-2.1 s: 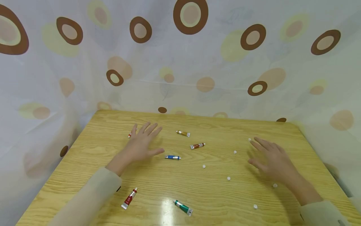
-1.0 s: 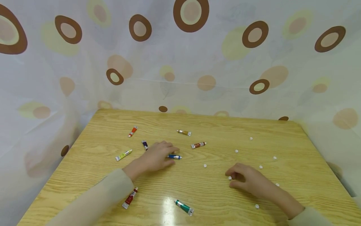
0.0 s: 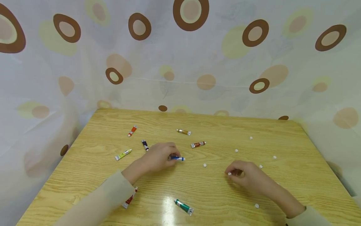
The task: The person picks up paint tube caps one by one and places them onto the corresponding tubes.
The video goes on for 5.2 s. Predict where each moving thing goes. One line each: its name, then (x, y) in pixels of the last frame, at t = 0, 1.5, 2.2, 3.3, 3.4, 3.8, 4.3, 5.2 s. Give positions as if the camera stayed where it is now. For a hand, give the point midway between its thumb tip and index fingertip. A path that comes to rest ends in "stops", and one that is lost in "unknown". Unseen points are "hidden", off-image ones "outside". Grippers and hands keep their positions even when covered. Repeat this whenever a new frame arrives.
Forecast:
blue paint tube: (177, 158) (193, 163) stops
small white cap: (230, 173) (214, 165) (208, 165) (205, 163) stops
left hand: (182, 158) (198, 163) stops
right hand: (229, 173) (216, 165) (212, 165) (208, 163) stops

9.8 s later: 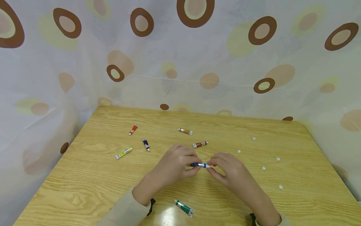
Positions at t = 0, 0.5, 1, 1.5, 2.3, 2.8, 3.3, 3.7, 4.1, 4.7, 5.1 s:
blue paint tube: (199, 165) (201, 166) (206, 165) (199, 159) (189, 152) (185, 151) stops
small white cap: (208, 166) (208, 167) (211, 166) (210, 160) (197, 152) (192, 152) stops
left hand: (203, 164) (204, 164) (206, 161) (204, 157) (195, 153) (191, 152) (190, 153) (193, 151) (199, 146) (206, 143) (206, 144)
right hand: (210, 165) (210, 167) (213, 167) (213, 161) (218, 161) (215, 163) (209, 165) (209, 165) (209, 165) (211, 165) (214, 162)

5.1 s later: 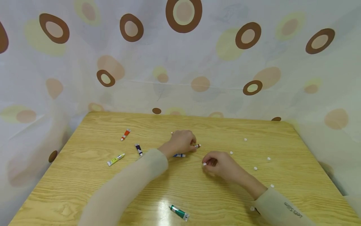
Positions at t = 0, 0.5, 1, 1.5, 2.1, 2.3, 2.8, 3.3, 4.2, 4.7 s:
reddish-brown paint tube: (197, 146) (197, 146) (200, 145) (199, 139) (200, 146) (199, 147) (198, 153) (196, 157) (194, 162) (193, 163)
small white cap: (204, 164) (211, 160) (220, 156) (225, 151) (221, 150) (219, 152) (213, 155) (207, 158) (203, 162) (201, 164)
left hand: (199, 146) (199, 147) (203, 146) (205, 142) (205, 147) (205, 150) (203, 154) (202, 157) (200, 162) (199, 163)
right hand: (207, 164) (213, 160) (220, 156) (223, 151) (221, 149) (219, 151) (214, 155) (210, 157) (205, 162) (205, 163)

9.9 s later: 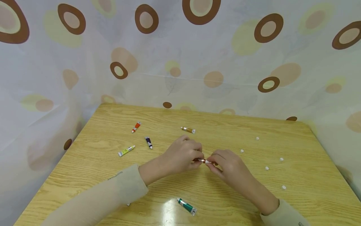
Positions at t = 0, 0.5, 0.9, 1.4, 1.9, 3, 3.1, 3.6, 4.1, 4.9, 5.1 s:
reddish-brown paint tube: (201, 161) (200, 159) (202, 159) (194, 153) (191, 153) (189, 155) stops
small white cap: (207, 162) (206, 160) (205, 159) (201, 153) (196, 153) (193, 155) stops
left hand: (205, 159) (205, 157) (204, 156) (199, 154) (195, 153) (193, 154) stops
right hand: (211, 161) (208, 160) (208, 160) (216, 155) (229, 153) (243, 149) (243, 149) (241, 152) stops

